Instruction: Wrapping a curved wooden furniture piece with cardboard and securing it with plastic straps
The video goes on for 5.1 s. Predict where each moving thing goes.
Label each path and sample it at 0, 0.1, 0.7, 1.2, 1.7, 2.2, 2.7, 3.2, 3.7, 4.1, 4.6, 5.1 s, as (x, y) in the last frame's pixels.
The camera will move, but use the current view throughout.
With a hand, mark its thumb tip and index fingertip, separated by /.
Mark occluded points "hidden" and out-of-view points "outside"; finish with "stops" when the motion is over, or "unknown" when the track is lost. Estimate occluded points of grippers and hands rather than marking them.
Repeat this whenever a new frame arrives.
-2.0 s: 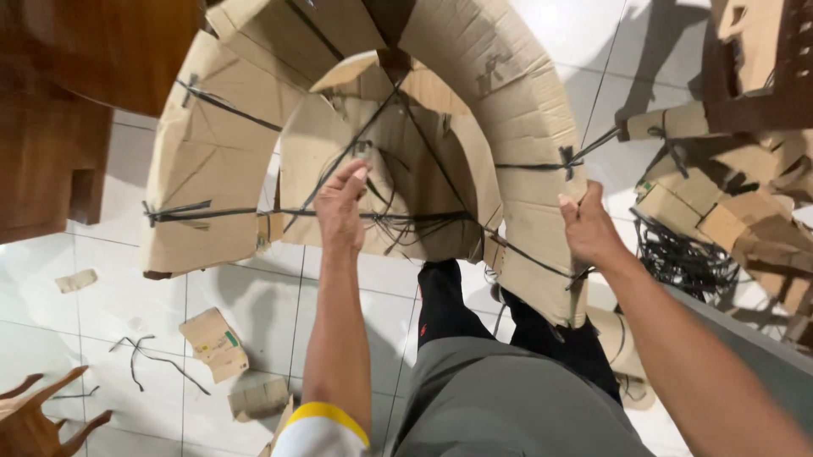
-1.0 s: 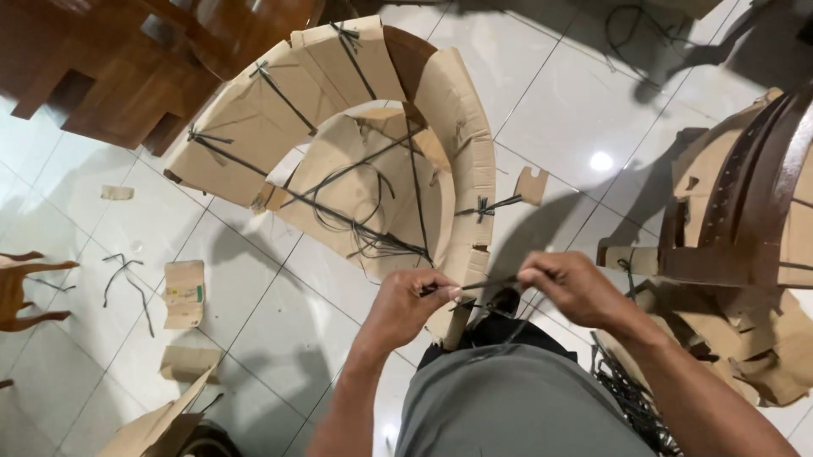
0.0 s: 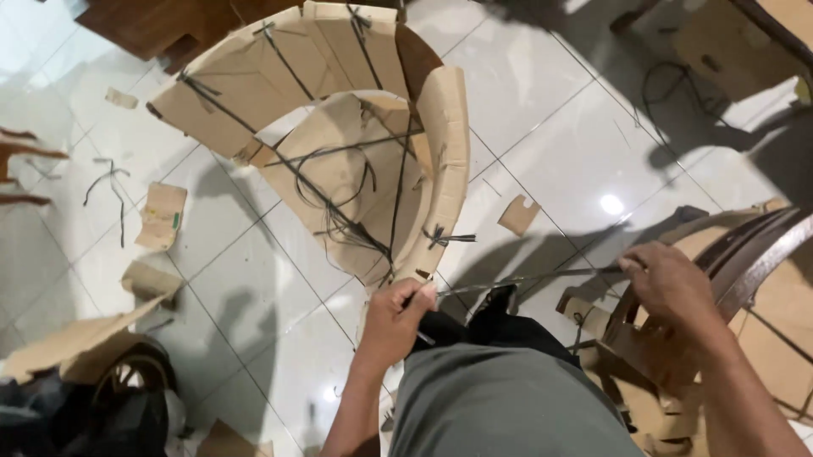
printed cardboard piece with green and yellow labels: (161, 216) (161, 216) (161, 216) (161, 216) (161, 216) (161, 216) (161, 216) (161, 216) (138, 208) (91, 169) (83, 193) (228, 253)
black plastic strap: (527, 278) (526, 292) (433, 312) (385, 274) (424, 254) (283, 239) (184, 229) (302, 278) (246, 258) (193, 238) (107, 212) hidden
left hand: (431, 287)/(431, 312) (468, 297)/(469, 318) (377, 305)/(374, 335) (252, 382)/(257, 381) (195, 392)/(202, 393) (170, 332)/(181, 332) (112, 270)/(121, 271) (168, 250)/(173, 255) (138, 235)/(138, 234) (55, 208)/(54, 201) (15, 203)/(19, 196) (146, 237)/(164, 223)
right hand: (619, 259)/(619, 250) (576, 268)/(575, 222) (486, 300)/(487, 318) (396, 285)/(399, 295) (427, 271)/(445, 278) (349, 240)/(351, 230) (173, 234)/(193, 228) (302, 278)/(309, 275) unknown

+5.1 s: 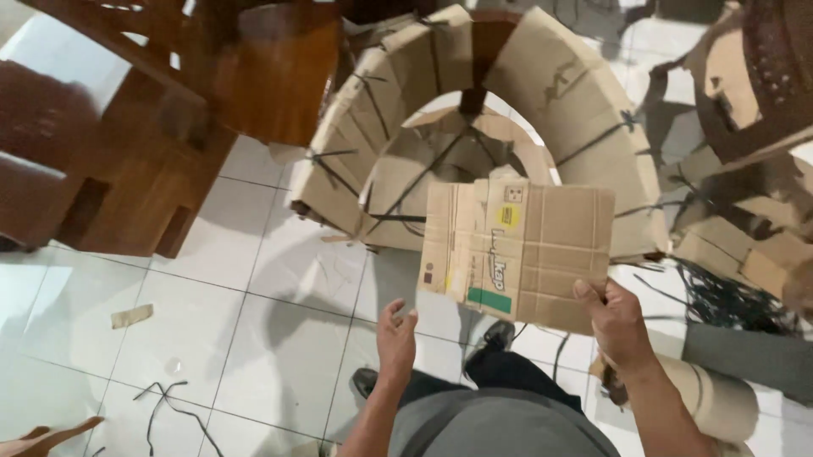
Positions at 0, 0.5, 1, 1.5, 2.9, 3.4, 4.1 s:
printed cardboard piece with green and yellow labels: (514, 254) (617, 216) (706, 139) (745, 60) (552, 12) (513, 30) (498, 40)
black plastic strap: hidden hidden hidden outside outside outside (494, 10)
left hand: (412, 316)/(400, 303) (534, 215)/(521, 210) (608, 166)/(601, 164) (668, 122)/(665, 126) (589, 68)/(575, 101) outside/(520, 24) outside/(496, 44)
right hand: (576, 288)/(572, 288) (706, 249)/(689, 261) outside outside outside outside (509, 4)/(519, 3)

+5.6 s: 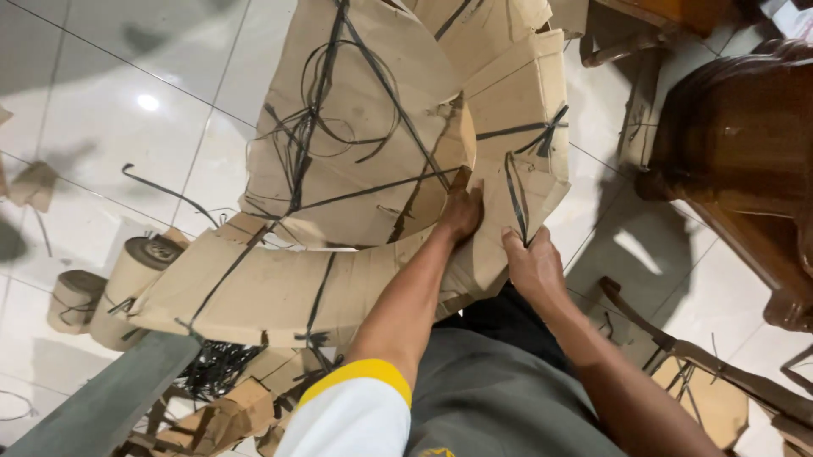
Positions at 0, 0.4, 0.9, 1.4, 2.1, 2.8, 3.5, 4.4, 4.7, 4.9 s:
printed cardboard piece with green and yellow labels: (508, 226) (506, 231) (512, 231) (512, 228) (518, 216) (499, 205) (498, 210) (502, 219) stops
black plastic strap: (517, 203) (515, 211) (522, 221) (527, 225) (541, 200) (504, 184) stops
left hand: (482, 177)/(468, 172) (455, 184)/(452, 193) (475, 170)/(466, 174) (504, 204)/(499, 189) (558, 239)/(517, 183) (530, 248)/(505, 201) (513, 271)/(492, 239) (471, 186)/(458, 209) (463, 198)/(450, 189) (486, 206)/(484, 208)
right hand: (501, 231)/(525, 240) (520, 234)/(536, 243) (535, 243)/(541, 255) (550, 244)/(548, 256) (544, 229)/(532, 230) (510, 196)/(541, 207) (521, 200)/(544, 203) stops

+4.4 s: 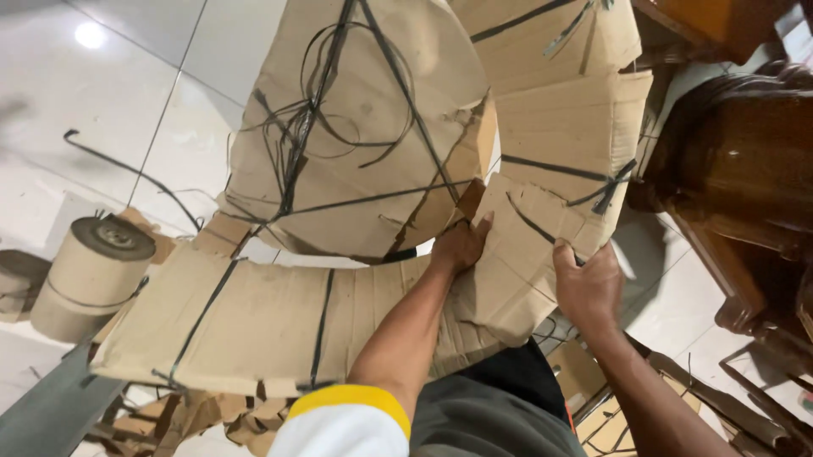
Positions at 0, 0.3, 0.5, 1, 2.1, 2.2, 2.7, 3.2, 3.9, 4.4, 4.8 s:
printed cardboard piece with green and yellow labels: (527, 254) (521, 256) (529, 256) (541, 260) (549, 248) (548, 250) (544, 242) (539, 249) (528, 269) (454, 264) (505, 275)
black plastic strap: (536, 228) (536, 229) (535, 225) (626, 260) (546, 269) (556, 288) hidden hidden (468, 296) (462, 302) (479, 307)
left hand: (494, 211)/(470, 227) (484, 224)/(467, 209) (518, 246)/(510, 242) (580, 319)/(528, 263) (532, 286)/(486, 249) (535, 287)/(491, 244) (513, 239)/(479, 232) (493, 208)/(475, 210) (563, 241)/(531, 241) (504, 233)/(475, 235) (566, 237)/(528, 241)
right hand: (560, 245)/(578, 241) (564, 243)/(581, 243) (562, 241)/(581, 240) (660, 252)/(620, 276) (478, 224)/(478, 210) (487, 233)/(485, 214) (531, 317)/(522, 280) (526, 314)/(520, 278) (579, 330)/(593, 299) (511, 266)/(496, 261) (503, 253)/(487, 257)

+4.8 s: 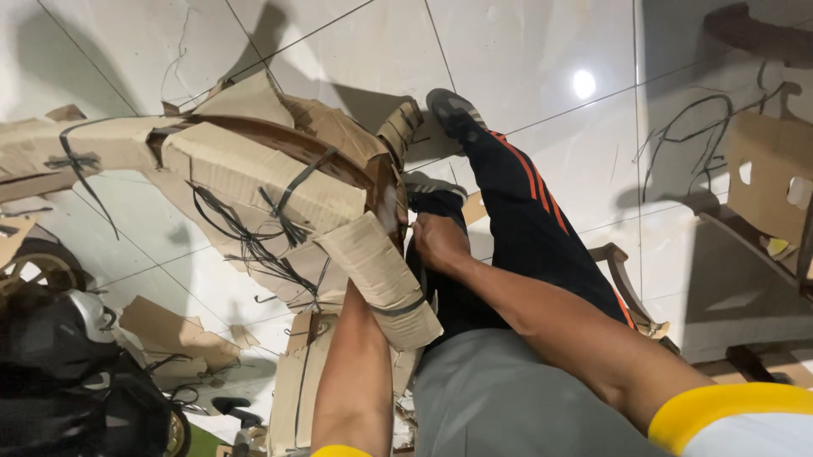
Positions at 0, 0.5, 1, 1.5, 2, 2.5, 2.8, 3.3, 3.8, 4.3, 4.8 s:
printed cardboard piece with green and yellow labels: (381, 279) (384, 281) (360, 276) (355, 268) (343, 274) (334, 342) (335, 330) (336, 301) (324, 334) stops
black plastic strap: (401, 308) (424, 300) (428, 256) (412, 287) (391, 282) (403, 304) (406, 303) (408, 286) (410, 305) (397, 296) (399, 319)
left hand: (406, 192)/(413, 200) (351, 255)/(371, 250) (409, 299)/(347, 277) (408, 287)/(357, 273) (412, 284)/(363, 274) (411, 328)/(344, 310) (414, 324)/(358, 299) (409, 292)/(365, 281) (412, 323)/(409, 316) (400, 311)/(397, 307) (416, 306)/(414, 303)
right hand: (413, 223)/(414, 231) (450, 215)/(457, 221) (484, 247)/(492, 258) (432, 302)/(445, 305) (423, 302)/(436, 312) (445, 270)/(463, 286) (439, 283)/(457, 301) (423, 273)/(444, 285) (427, 282)/(449, 303) (455, 319)/(460, 323) (396, 345)/(419, 351)

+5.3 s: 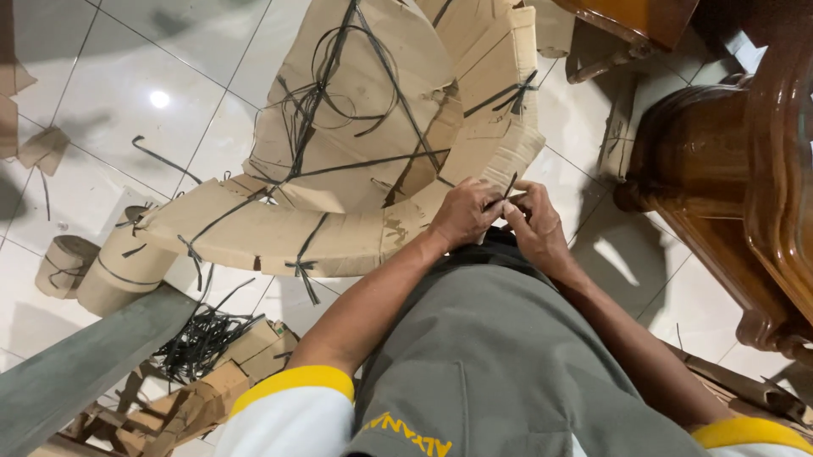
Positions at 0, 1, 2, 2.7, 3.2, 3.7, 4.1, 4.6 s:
black plastic strap: (507, 193) (490, 196) (491, 196) (484, 206) (477, 201) (477, 202) (490, 208) (497, 207)
left hand: (508, 202)/(498, 209) (494, 174)/(493, 169) (485, 212)/(484, 209) (474, 200)/(469, 208) (454, 173)/(454, 188) (453, 173)/(455, 185) (484, 175)/(483, 195) (498, 212)/(500, 203)
right hand: (511, 205)/(519, 184) (490, 212)/(496, 217) (498, 208)/(497, 213) (495, 208)/(497, 209) (493, 212)/(499, 222) (496, 205)/(497, 218) (511, 190)/(507, 210) (517, 187)/(509, 208)

